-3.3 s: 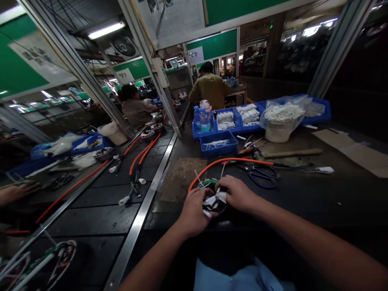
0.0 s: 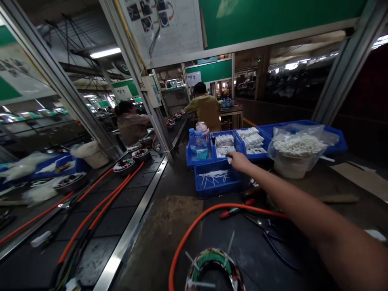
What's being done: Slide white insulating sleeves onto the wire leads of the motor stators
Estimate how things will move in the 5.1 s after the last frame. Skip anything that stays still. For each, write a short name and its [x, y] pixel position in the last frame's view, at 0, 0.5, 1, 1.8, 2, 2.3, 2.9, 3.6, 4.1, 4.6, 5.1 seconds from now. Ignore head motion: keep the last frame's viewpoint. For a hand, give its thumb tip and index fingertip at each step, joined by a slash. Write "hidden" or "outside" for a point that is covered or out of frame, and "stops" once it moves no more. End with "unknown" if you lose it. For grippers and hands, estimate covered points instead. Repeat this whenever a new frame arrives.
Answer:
motor stator with orange cable: hidden hidden [217, 285] outside outside outside outside outside outside outside outside
white insulating sleeve: hidden hidden [224, 170] outside outside outside outside outside outside outside outside
right hand: [227, 159]/[224, 156] [217, 153]/[218, 152] [233, 169]/[232, 165] outside outside outside outside outside outside outside outside

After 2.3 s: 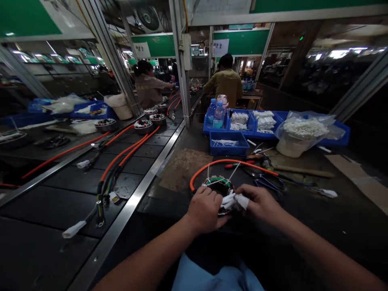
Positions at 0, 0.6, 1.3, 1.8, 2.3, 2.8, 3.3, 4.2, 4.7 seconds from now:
motor stator with orange cable: [218, 195] [219, 197] [219, 195] [226, 201] [222, 199] stops
white insulating sleeve: [229, 202] [224, 207] [221, 207] [223, 216] [220, 216] [220, 217] [221, 217] [224, 219] hidden
left hand: [230, 217]/[220, 204] [228, 218]/[225, 202] [225, 213]/[223, 207] [225, 228]/[233, 205] [224, 220]/[228, 210] [224, 220]/[229, 211] [224, 220]/[229, 209] [230, 220]/[225, 209] [228, 208]/[233, 206]
right hand: [239, 203]/[235, 202] [240, 211]/[227, 195] [236, 203]/[227, 205] [253, 210]/[240, 204] [243, 199]/[239, 200] [237, 207]/[235, 207] [243, 208]/[234, 207] [239, 206]/[232, 206] [237, 203]/[231, 202]

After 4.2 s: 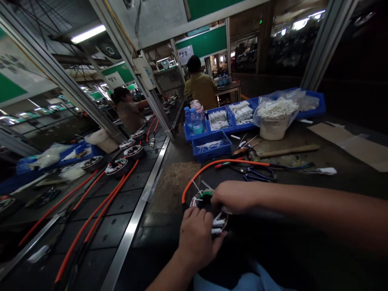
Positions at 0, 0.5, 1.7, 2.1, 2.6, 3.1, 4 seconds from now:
white zip tie: hidden hidden hidden [245, 223] [240, 251] [225, 217] [230, 222]
left hand: [223, 231]/[216, 220] [215, 220]/[221, 215] [214, 219]/[222, 205] [218, 219]/[222, 207] [217, 218]/[221, 207] [215, 219]/[223, 210] [217, 222]/[226, 215]
right hand: [226, 214]/[220, 216] [224, 211]/[219, 212] [283, 113]/[279, 107] [285, 256]/[277, 251] outside [225, 230]/[230, 221] [227, 234]/[232, 221]

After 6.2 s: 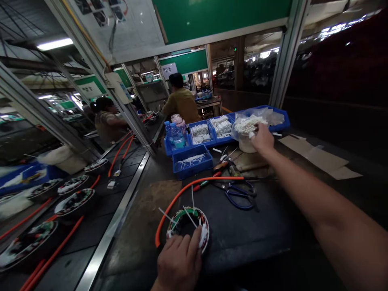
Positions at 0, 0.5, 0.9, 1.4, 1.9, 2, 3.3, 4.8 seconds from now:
motor stator with orange cable: [188, 230] [188, 233] [189, 238] [189, 241] [187, 240] [187, 240] [189, 235] [190, 234]
white zip tie: hidden hidden hidden [214, 290] [197, 263] [201, 265] [185, 228] hidden
left hand: [197, 247]/[201, 229] [197, 250]/[198, 227] [191, 265]/[191, 236] [192, 261]/[190, 233] [192, 262]/[198, 243] [192, 261]/[199, 245] [204, 261]/[195, 250] [189, 254]/[191, 249]
right hand: [252, 136]/[252, 129] [250, 151]/[247, 145] unknown

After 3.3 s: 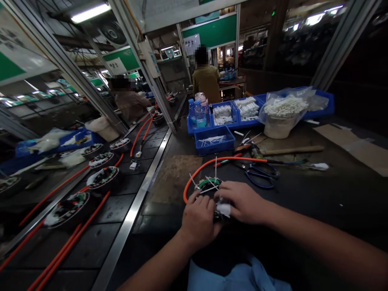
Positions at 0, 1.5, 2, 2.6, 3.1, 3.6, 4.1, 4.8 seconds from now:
white zip tie: hidden hidden hidden hidden hidden [243, 234] [240, 228] [222, 213]
left hand: [224, 217]/[216, 209] [211, 210]/[213, 207] [211, 210]/[215, 205] [209, 206]/[216, 202] [210, 205]/[217, 196] [214, 208]/[218, 191] [214, 209]/[216, 187] [215, 211]/[227, 203]
right hand: [220, 201]/[219, 200] [229, 206]/[220, 202] [216, 208]/[214, 208] [279, 117]/[277, 113] [291, 120]/[291, 113] outside/[278, 278] [275, 268]/[265, 264] [231, 217]/[231, 210]

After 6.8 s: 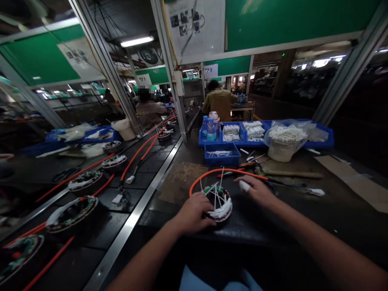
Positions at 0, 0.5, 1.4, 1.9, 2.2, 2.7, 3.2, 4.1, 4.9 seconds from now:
white zip tie: [207, 194] [208, 206] [204, 205] [202, 204] [202, 204] [202, 204] [202, 204] hidden hidden
blue-handled scissors: [266, 188] [258, 195] [255, 215] [249, 211] [248, 204] [230, 198] [237, 204] [244, 215] [237, 215]
bunch of white zip tie offcuts: hidden hidden hidden [221, 181] [194, 174] [198, 180] [199, 182] [210, 200] [197, 205]
left hand: [221, 227]/[220, 214] [210, 222]/[217, 208] [220, 200]/[219, 201] [225, 186]/[226, 184] [199, 179]/[197, 167] [201, 182]/[203, 184] [201, 189]/[203, 191] [214, 206]/[218, 203] [207, 201]/[205, 206]
right hand: [245, 188]/[236, 185] [267, 197]/[256, 182] [252, 208]/[245, 207] [245, 202]/[240, 199] [247, 199]/[240, 195] [226, 191]/[223, 191] [237, 196]/[230, 193] [248, 208]/[241, 208] [236, 208]/[230, 205]

